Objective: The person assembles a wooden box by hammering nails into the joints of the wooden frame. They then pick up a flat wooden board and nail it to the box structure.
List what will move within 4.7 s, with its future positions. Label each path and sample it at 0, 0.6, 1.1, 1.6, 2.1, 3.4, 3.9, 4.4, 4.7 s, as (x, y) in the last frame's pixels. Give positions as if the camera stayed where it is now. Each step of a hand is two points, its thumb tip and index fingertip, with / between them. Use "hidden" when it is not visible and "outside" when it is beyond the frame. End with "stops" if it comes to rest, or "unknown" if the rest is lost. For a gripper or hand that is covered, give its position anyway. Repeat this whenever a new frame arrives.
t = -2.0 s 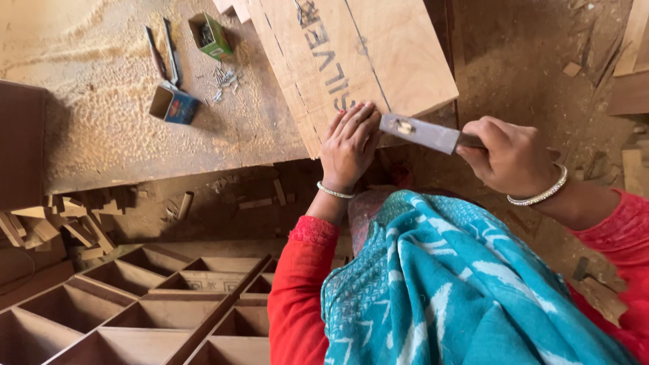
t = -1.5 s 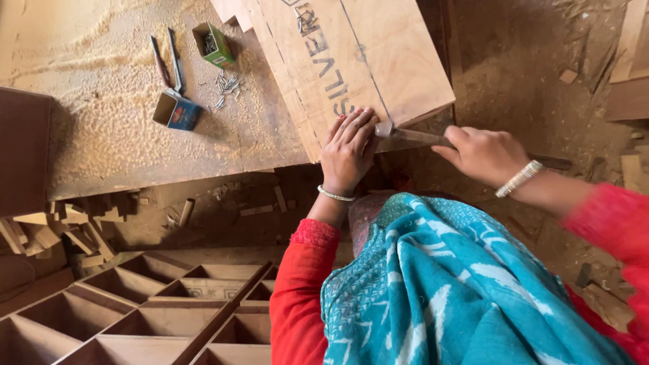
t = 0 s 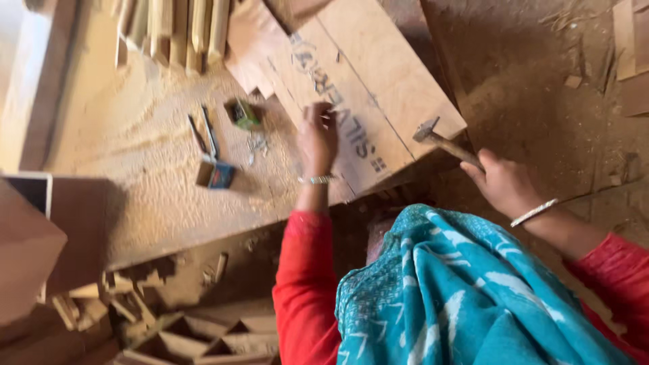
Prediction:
hammer with wooden handle: (461, 154) (473, 159) (532, 124) (525, 133) (519, 125) (523, 121) (514, 110) (542, 115) (514, 115)
wooden box with plywood panel printed SILVER: (365, 96) (365, 96) (363, 73) (373, 71) (370, 74) (352, 80) (353, 78) (352, 80) (359, 76)
small metal nail: hidden (347, 96) (440, 116) (447, 114) (442, 111) hidden hidden hidden hidden
left hand: (336, 114)/(332, 108) (358, 113)/(354, 99) (442, 119)/(441, 113) (444, 118)/(445, 112) (446, 118)/(443, 111) (435, 125)/(425, 100) (437, 123)/(426, 98) stops
right hand: (464, 166)/(483, 166) (477, 173)/(481, 187) (530, 141)/(529, 152) (526, 147)/(532, 152) (529, 135)/(533, 123) (519, 133)/(523, 116) (525, 122)/(538, 112) (548, 121)/(554, 105) (519, 127)/(534, 121)

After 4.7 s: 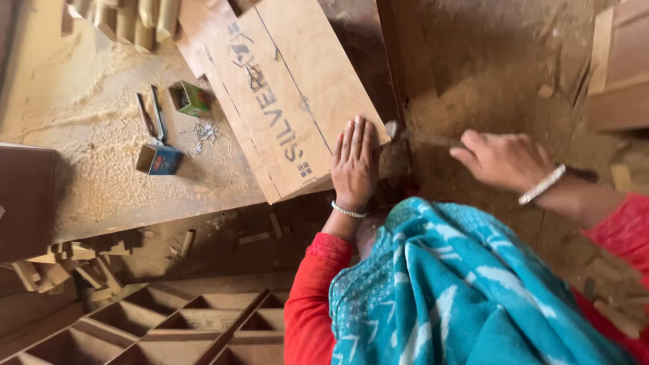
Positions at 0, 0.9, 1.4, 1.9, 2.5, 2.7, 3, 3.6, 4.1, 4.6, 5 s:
hammer with wooden handle: (448, 143) (454, 137) (434, 151) (395, 56) (284, 60) (327, 110) (352, 166) (380, 153) (397, 189) (397, 195) (379, 208)
wooden box with plywood panel printed SILVER: (292, 93) (326, 105) (350, 113) (330, 142) (284, 111) (289, 110) (289, 110) (289, 110) (289, 110) (299, 115) (298, 116)
small metal nail: hidden hidden hidden hidden hidden hidden (296, 147) (275, 155) (259, 174) (276, 192) (277, 192)
left hand: (376, 145)/(365, 120) (340, 191)/(288, 174) (244, 99)/(239, 106) (285, 220)/(282, 229) (272, 197)/(268, 199) (272, 168)/(271, 161) (291, 160)/(289, 154) (273, 153)/(274, 148) (264, 175)/(262, 172) (277, 194)/(274, 186) (276, 195)/(274, 188)
right hand: (451, 157)/(467, 152) (451, 156)/(453, 162) (426, 166)/(429, 152) (382, 62)/(392, 71) (275, 73)/(289, 65) (318, 132)/(326, 124) (342, 182)/(349, 162) (365, 150)/(370, 140) (383, 195)/(383, 179) (381, 201)/(383, 187) (363, 214)/(371, 198)

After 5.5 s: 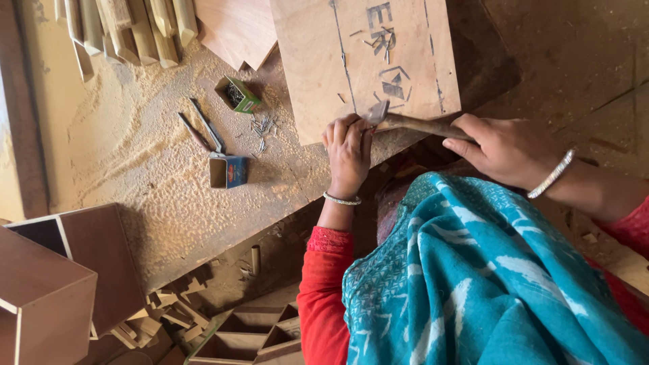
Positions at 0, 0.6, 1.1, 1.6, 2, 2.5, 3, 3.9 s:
hammer with wooden handle: (444, 129) (440, 133) (457, 146) (441, 132) (433, 126) (457, 148) (454, 157) (432, 115)
wooden box with plywood panel printed SILVER: (365, 36) (362, 36) (364, 37) (359, 38) (356, 31) (352, 36) (353, 33) (351, 22)
left hand: (369, 130)/(364, 120) (369, 132)/(362, 120) (368, 131)/(359, 106) (364, 133)/(357, 108) (362, 134)/(356, 108) (360, 133)/(352, 108) (359, 134)/(352, 108) (285, 107)/(279, 104)
right hand: (448, 147)/(457, 131) (450, 149)/(463, 136) (453, 157)/(457, 141) (444, 147)/(454, 132) (439, 143)/(449, 129) (443, 150)/(452, 135) (436, 162)/(456, 142) (439, 130)/(445, 133)

